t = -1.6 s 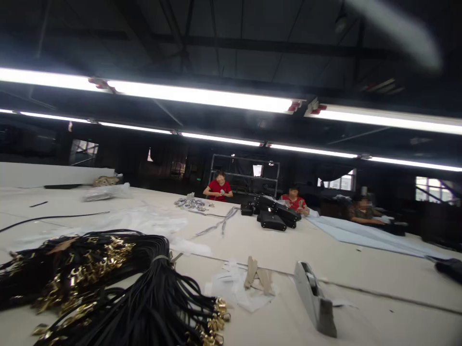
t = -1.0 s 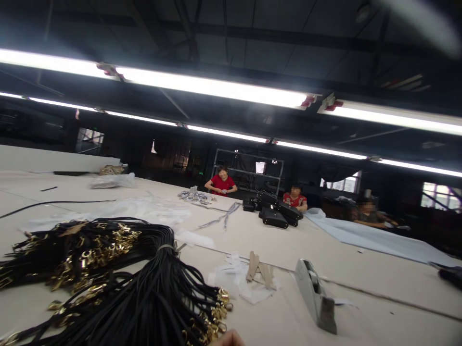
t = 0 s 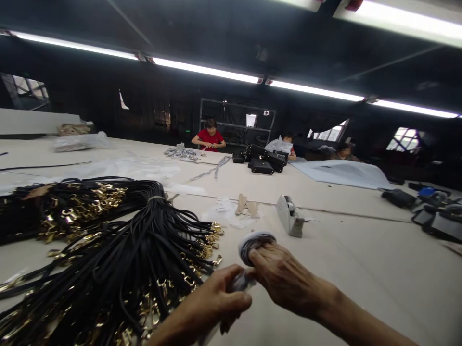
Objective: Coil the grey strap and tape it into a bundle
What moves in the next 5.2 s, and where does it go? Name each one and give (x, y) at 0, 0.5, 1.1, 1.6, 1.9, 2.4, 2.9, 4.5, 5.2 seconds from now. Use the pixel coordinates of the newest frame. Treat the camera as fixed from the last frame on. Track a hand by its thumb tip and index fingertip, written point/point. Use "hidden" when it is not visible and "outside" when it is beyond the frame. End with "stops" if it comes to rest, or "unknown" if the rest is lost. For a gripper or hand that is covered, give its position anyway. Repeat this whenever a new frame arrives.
grey plastic-sleeved strap with gold clasps: (256, 250) (265, 280) (276, 298) (278, 290) (278, 291) (254, 265) (252, 264) (251, 240) (257, 240)
brown and white paper strip: hidden hidden hidden hidden hidden hidden hidden (257, 206) (252, 231)
left hand: (251, 292)/(255, 288) (238, 276)/(236, 283) (256, 287)/(253, 292) (269, 292)/(263, 296) (280, 305)/(273, 299) (249, 284)/(252, 285) (246, 278)/(252, 279) (247, 247)/(248, 252) (255, 241)/(251, 239)
right hand: (253, 272)/(252, 275) (257, 296)/(270, 304) (275, 264)/(270, 314) (280, 252)/(284, 288) (278, 252)/(290, 297) (269, 244)/(267, 247) (261, 290)/(260, 288) (259, 209)/(260, 210) (262, 243)/(263, 253)

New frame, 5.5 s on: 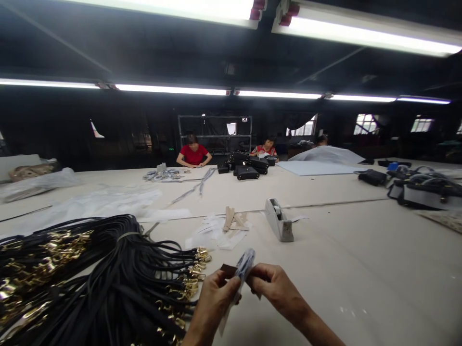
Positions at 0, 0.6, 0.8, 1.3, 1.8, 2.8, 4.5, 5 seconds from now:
grey plastic-sleeved strap with gold clasps: (244, 266) (244, 276) (243, 277) (241, 278) (239, 281) (236, 292) (248, 264) (239, 252)
brown and white paper strip: (233, 272) (238, 278) (238, 280) (238, 285) (241, 287) (240, 284) (239, 256) (230, 248)
left hand: (243, 275)/(241, 276) (242, 284)/(241, 288) (240, 285)/(242, 287) (240, 285)/(240, 287) (248, 291)/(246, 298) (239, 300)/(238, 292) (240, 263)/(238, 263) (230, 248)/(226, 254)
right hand: (249, 280)/(245, 286) (255, 310)/(250, 313) (250, 309)/(242, 300) (249, 300)/(247, 304) (247, 291)/(241, 298) (246, 292)/(239, 293) (272, 226)/(272, 225) (285, 215)/(286, 219)

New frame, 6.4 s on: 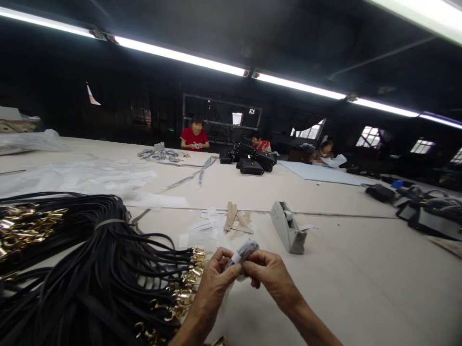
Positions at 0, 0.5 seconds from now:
grey plastic-sleeved strap with gold clasps: (243, 258) (249, 267)
brown and white paper strip: (236, 259) (244, 267)

